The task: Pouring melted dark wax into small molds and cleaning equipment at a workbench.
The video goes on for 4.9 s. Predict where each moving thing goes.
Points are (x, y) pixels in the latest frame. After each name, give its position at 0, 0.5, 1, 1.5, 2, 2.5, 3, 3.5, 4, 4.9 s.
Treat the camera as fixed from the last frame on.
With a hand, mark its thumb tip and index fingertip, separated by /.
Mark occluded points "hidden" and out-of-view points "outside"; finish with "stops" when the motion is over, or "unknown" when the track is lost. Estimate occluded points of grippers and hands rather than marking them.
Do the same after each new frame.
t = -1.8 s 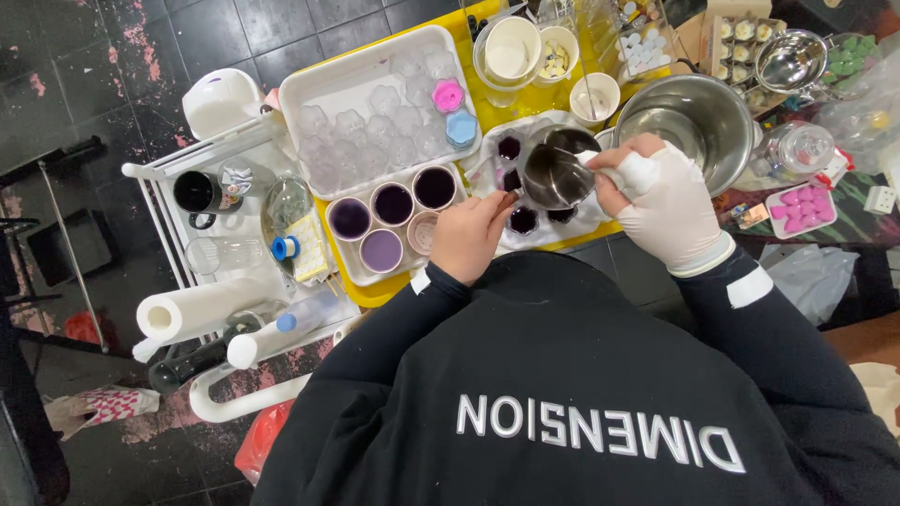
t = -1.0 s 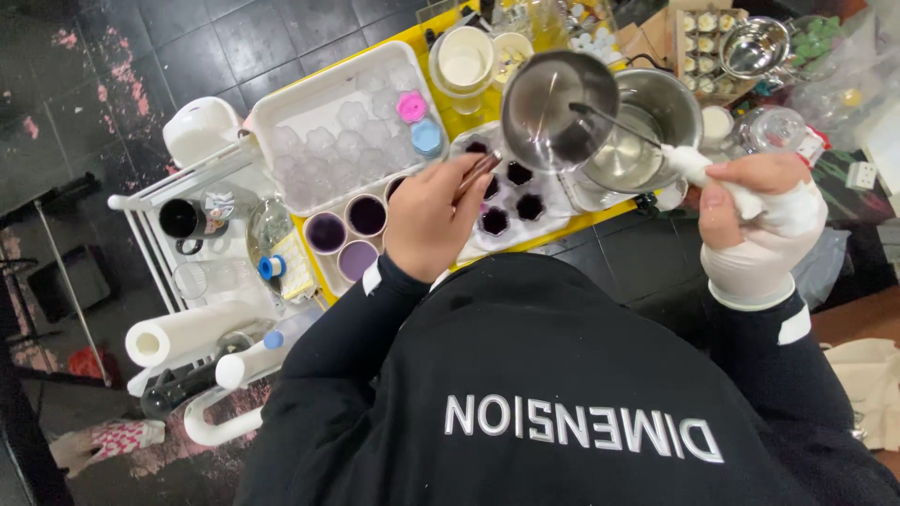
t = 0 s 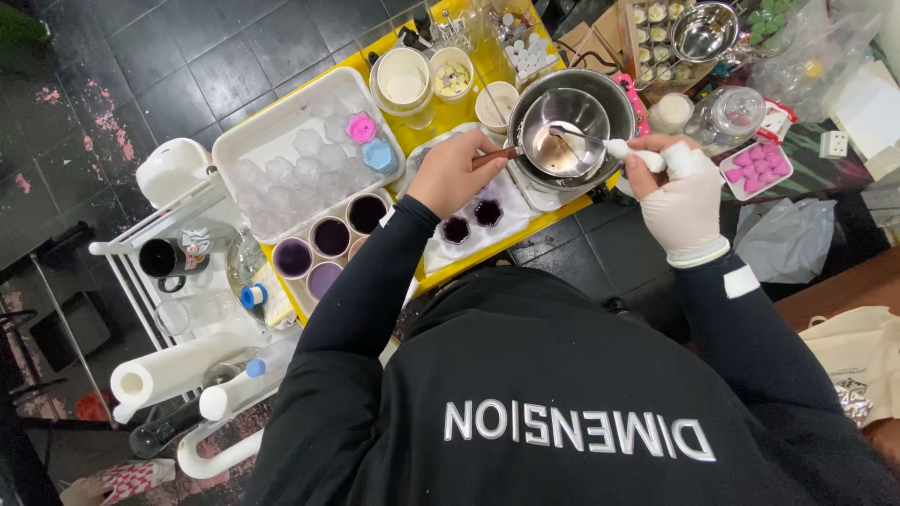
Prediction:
small steel melting pot with wooden handle: (565, 132) (559, 132) (526, 151) stops
metal spoon with white handle: (613, 148) (616, 151) (551, 182) (534, 188) (539, 191) (550, 179) (532, 170) (535, 157) (535, 155) (521, 133)
left hand: (504, 161)/(493, 155) (493, 170)/(479, 150) (400, 235)/(394, 225) (432, 254)/(423, 242) (454, 251)/(431, 230) (458, 249)/(436, 230) (454, 252)/(436, 234) (447, 253)/(430, 237) (449, 254)/(434, 238) (445, 200)/(400, 169)
right hand: (630, 158)/(637, 145) (625, 151)/(638, 133) (607, 146)/(613, 133) (611, 131)/(615, 126) (606, 143)/(620, 114) (612, 146)/(627, 130) (608, 125)/(605, 119) (595, 109)/(598, 86) (594, 103)/(602, 67) (578, 68)/(569, 46)

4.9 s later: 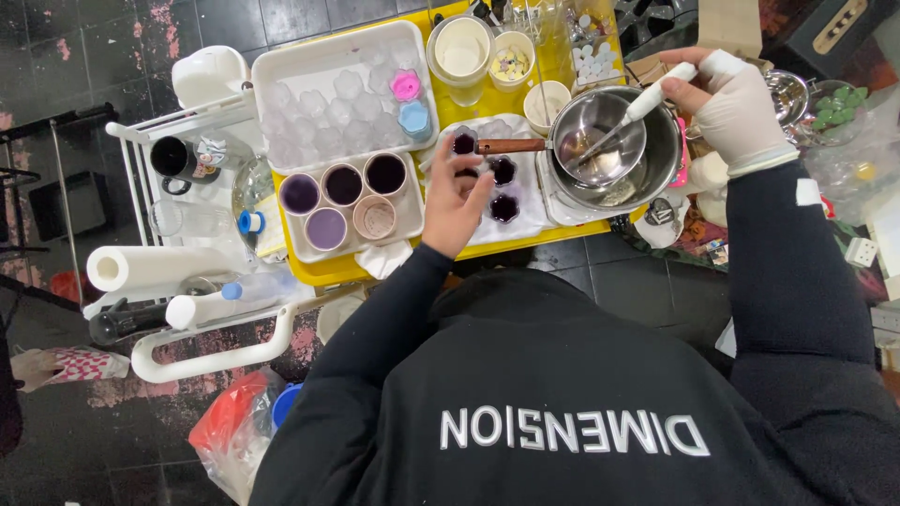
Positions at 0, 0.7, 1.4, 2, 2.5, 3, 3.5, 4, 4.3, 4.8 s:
small steel melting pot with wooden handle: (599, 139) (597, 149) (597, 158) (659, 142) stops
metal spoon with white handle: (633, 112) (625, 118) (614, 114) (645, 99) stops
small hexagonal mold of dark wax: (503, 208) (503, 208) (503, 208) (503, 208) (503, 208) (503, 208) (543, 193) (544, 199) (537, 207) (411, 153)
left hand: (488, 180)/(452, 137) (510, 146)/(488, 114) (512, 153)/(486, 118) (482, 171)/(442, 138) (454, 196)/(436, 167) (454, 205)/(446, 176) (447, 207)/(441, 178) (437, 210)/(428, 182) (427, 207)/(417, 181) (385, 210)/(373, 187)
right hand: (663, 85)/(661, 61) (646, 92)/(644, 66) (633, 93)/(627, 59) (668, 83)/(688, 33) (595, 216)/(601, 208) (538, 230)/(555, 188) (540, 216)/(558, 183) (539, 222)/(561, 195) (539, 226)/(565, 208) (442, 185)/(462, 144)

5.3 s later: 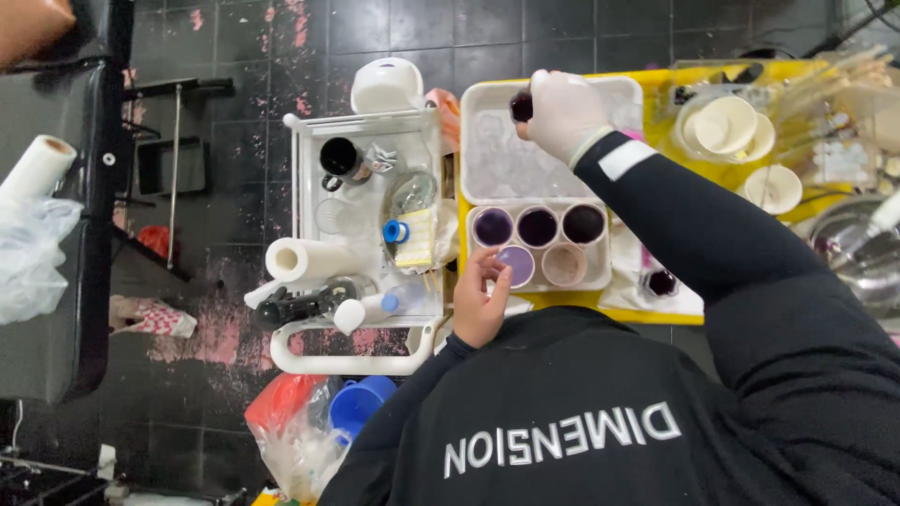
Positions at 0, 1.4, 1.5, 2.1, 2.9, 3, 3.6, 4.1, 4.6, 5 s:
small hexagonal mold of dark wax: (522, 107) (487, 107) (486, 108) (506, 97) stops
small hexagonal mold of dark wax: (660, 282) (660, 282) (660, 282) (660, 282) (660, 282) (660, 282) (683, 293) (700, 296) (698, 297) (668, 244)
left hand: (508, 272)/(495, 248) (478, 286)/(469, 268) (478, 285)/(470, 267) (483, 282)/(477, 267) (509, 319)/(506, 310) (516, 316)/(512, 304) (557, 329)/(553, 309) (512, 260)/(510, 248) (488, 240)/(485, 221) (484, 240)/(481, 223)
right hand: (518, 128)/(539, 98) (499, 123)/(485, 93) (500, 125)/(483, 96) (527, 98)/(511, 69) (654, 283)/(663, 275) (664, 293)/(676, 290) (664, 312)/(710, 296) (690, 316)/(722, 291) (686, 314)/(718, 295) (655, 265)/(690, 237)

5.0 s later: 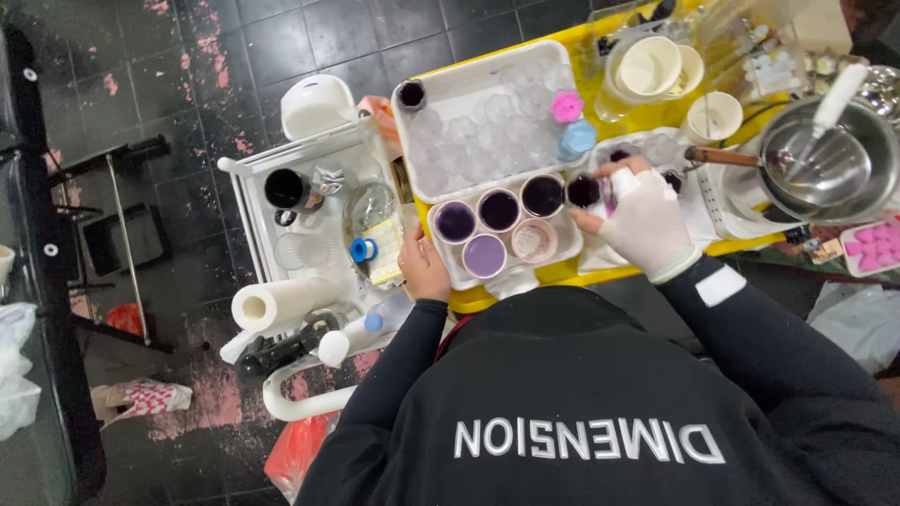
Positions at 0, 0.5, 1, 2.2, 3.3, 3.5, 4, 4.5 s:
small hexagonal mold of dark wax: (584, 191) (483, 110) (441, 95) (437, 99) (445, 86) stops
small hexagonal mold of dark wax: (605, 190) (605, 190) (605, 190) (605, 190) (605, 190) (619, 190) (625, 194) (624, 210)
left hand: (426, 240)/(418, 224) (421, 244)/(415, 229) (417, 244)/(410, 228) (418, 244)/(412, 228) (440, 232)/(432, 215) stops
right hand: (576, 216)/(598, 179) (476, 134)/(489, 96) (433, 110)/(444, 81) (433, 117)/(436, 76) (641, 215)/(678, 171) (636, 212)/(671, 170) (637, 212)/(667, 182) (629, 227)/(661, 199)

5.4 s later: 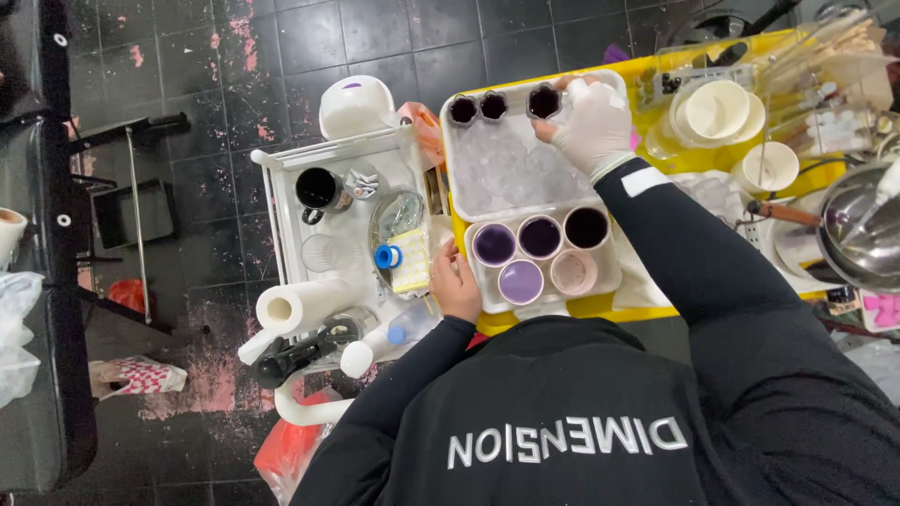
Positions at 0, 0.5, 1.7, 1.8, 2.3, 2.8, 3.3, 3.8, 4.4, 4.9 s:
small hexagonal mold of dark wax: (544, 101) (525, 97) stops
small hexagonal mold of dark wax: (722, 226) (722, 226) (722, 226) (722, 226) (722, 226) (724, 232) (718, 249) (671, 251) (577, 100) (555, 97)
left hand: (461, 259)/(449, 239) (458, 259)/(449, 240) (460, 257)/(451, 240) (459, 255)/(452, 238) (465, 250)/(459, 232) (473, 254)/(465, 236) (476, 256)/(470, 238) (474, 261)/(461, 243) (462, 261)/(448, 243) (457, 265)/(448, 248)
right hand: (536, 126)/(558, 93) (523, 122)/(537, 89) (557, 182)/(565, 163) (579, 228)/(587, 210) (710, 258)/(764, 229) (719, 250)/(755, 223) (708, 267)/(743, 247) (666, 276)/(699, 238) (568, 129)/(594, 92) (549, 121)/(565, 85)

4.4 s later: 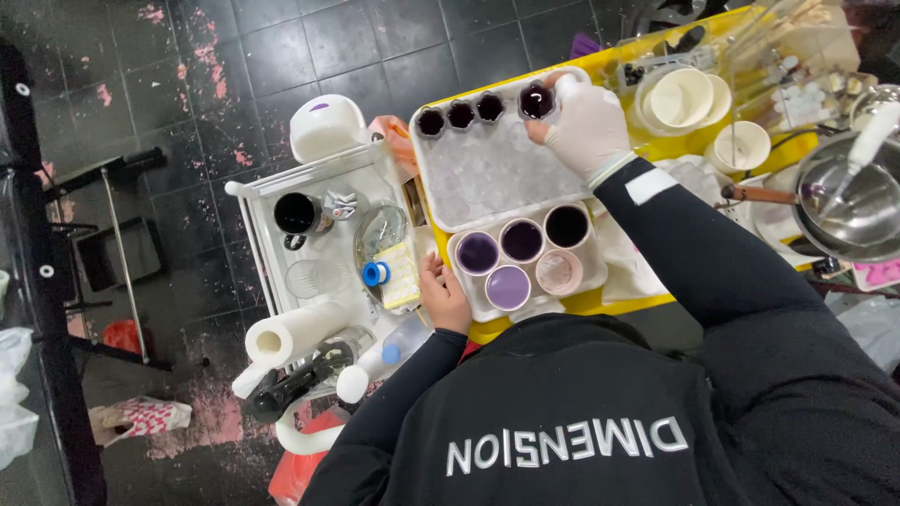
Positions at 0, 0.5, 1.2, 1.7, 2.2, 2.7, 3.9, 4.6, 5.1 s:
small hexagonal mold of dark wax: (536, 101) (514, 97) stops
empty clear mold: hidden hidden hidden hidden hidden hidden hidden (704, 289) (734, 297)
left hand: (444, 269)/(429, 253) (439, 274)/(429, 257) (440, 272)/(431, 257) (442, 273)/(431, 259) (440, 271)/(429, 255) (442, 259)/(424, 247) (573, 157)/(578, 114) (687, 322)/(707, 249) (637, 191)/(643, 160)
right hand: (529, 131)/(549, 92) (512, 124)/(523, 87) (517, 127)/(519, 92) (529, 127)/(522, 83) (598, 179)/(605, 160) (695, 306)/(680, 289) (736, 298)/(717, 288) (689, 318)/(682, 274) (710, 320)/(716, 275)

